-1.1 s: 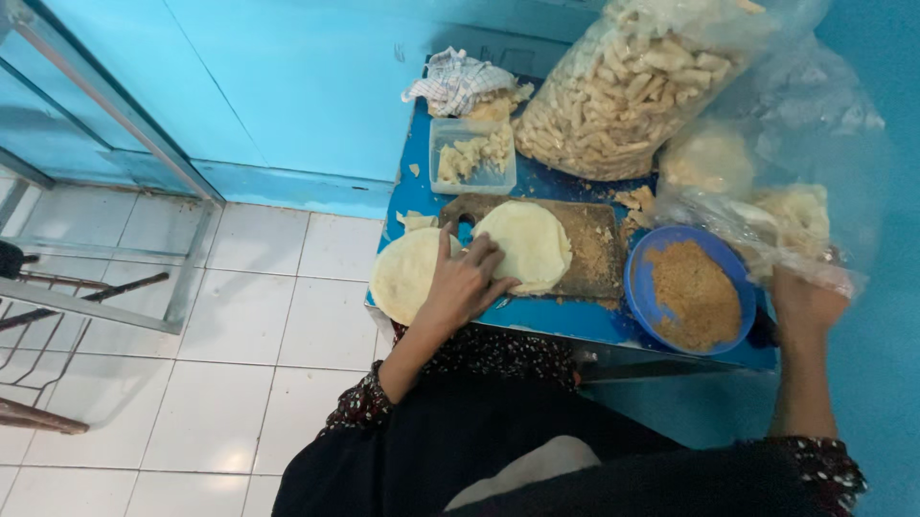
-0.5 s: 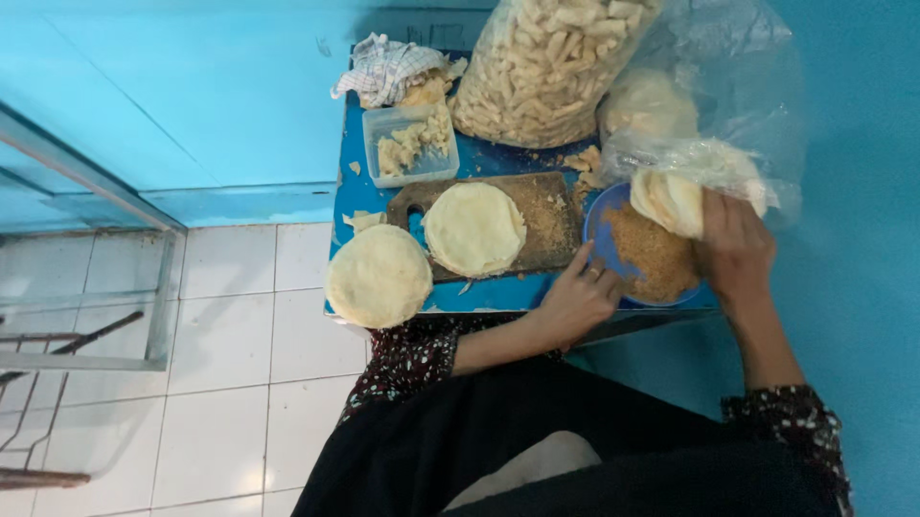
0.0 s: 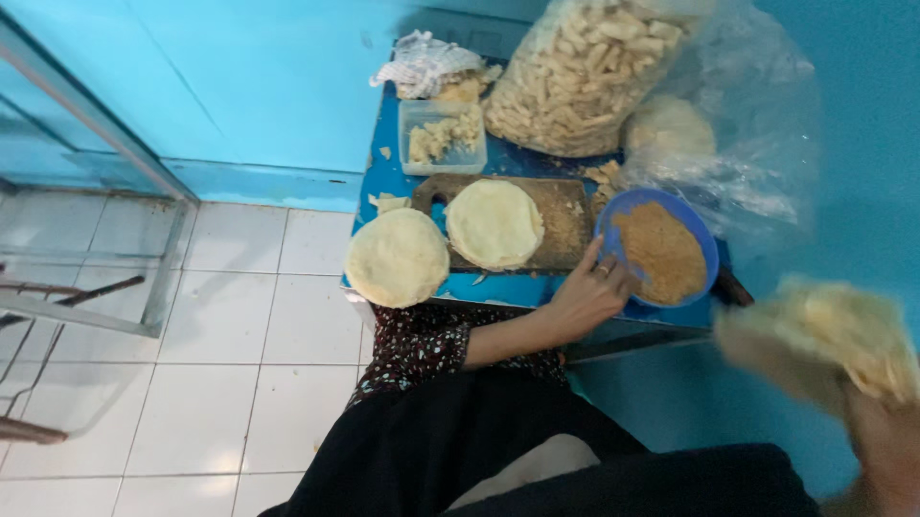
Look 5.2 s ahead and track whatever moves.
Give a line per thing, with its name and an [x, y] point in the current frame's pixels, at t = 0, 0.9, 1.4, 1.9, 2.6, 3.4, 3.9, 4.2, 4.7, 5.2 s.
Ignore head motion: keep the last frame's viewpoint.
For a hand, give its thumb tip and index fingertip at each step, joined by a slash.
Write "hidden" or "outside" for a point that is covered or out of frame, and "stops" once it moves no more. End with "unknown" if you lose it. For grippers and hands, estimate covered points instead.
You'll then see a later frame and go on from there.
stack of round pastry wrappers: [397, 257] [397, 257] [400, 258] [401, 260] [392, 259] [392, 259] [397, 256] [399, 218] [455, 230] [439, 249]
left hand: [615, 291]/[622, 277] [571, 333]/[583, 306] [398, 287]/[395, 258] [369, 268]/[366, 247] [447, 250]/[442, 227] [492, 251]/[489, 236] [371, 235]/[360, 212] [316, 251]/[334, 247] [438, 260]/[461, 245] [380, 253]/[433, 227]
right hand: [814, 355]/[839, 347] [664, 401]/[670, 394] [613, 387]/[616, 382] [597, 385]/[599, 384] [579, 358]/[581, 362] [545, 212]/[544, 205] [421, 296]/[411, 270] [425, 218]/[418, 214] [458, 269]/[473, 214] [465, 283]/[459, 244]

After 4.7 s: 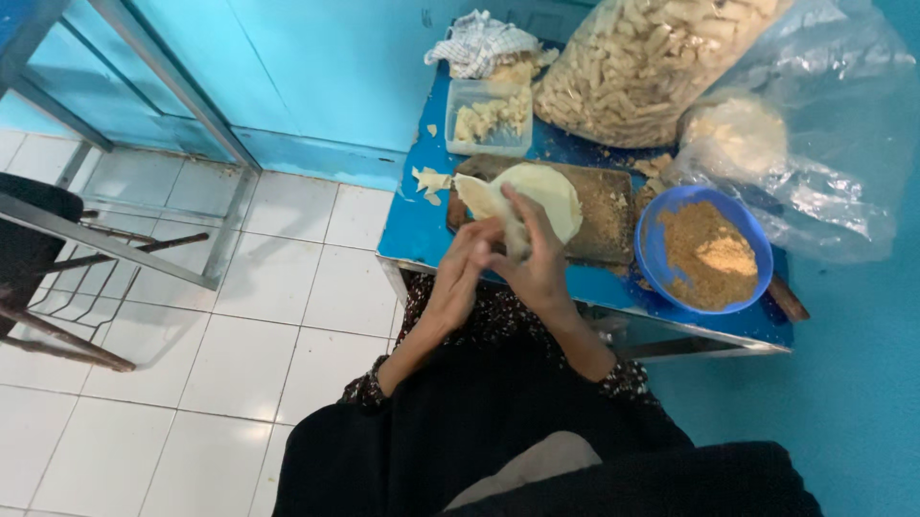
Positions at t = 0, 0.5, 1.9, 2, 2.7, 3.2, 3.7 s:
stack of round pastry wrappers: [492, 211] [475, 228] [426, 218] stops
clear plastic bag: [798, 144] [798, 144] [798, 144] [801, 129] [801, 115] [800, 112] [783, 112]
pale round bundle of pastry wrappers: [735, 138] [735, 138] [735, 138] [735, 138] [738, 122] [736, 104] [732, 108]
left hand: [473, 239]/[497, 228] [417, 227]/[472, 207] [415, 203]/[393, 178] [423, 205]/[397, 181] [690, 151]/[707, 129] [668, 165]/[686, 146] [681, 169]/[686, 158]
right hand: [490, 249]/[511, 196] [496, 264]/[494, 225] [774, 229]/[773, 222] [769, 195]/[772, 187] [740, 138]/[750, 120] [741, 115]/[751, 84] [752, 200]/[755, 167]

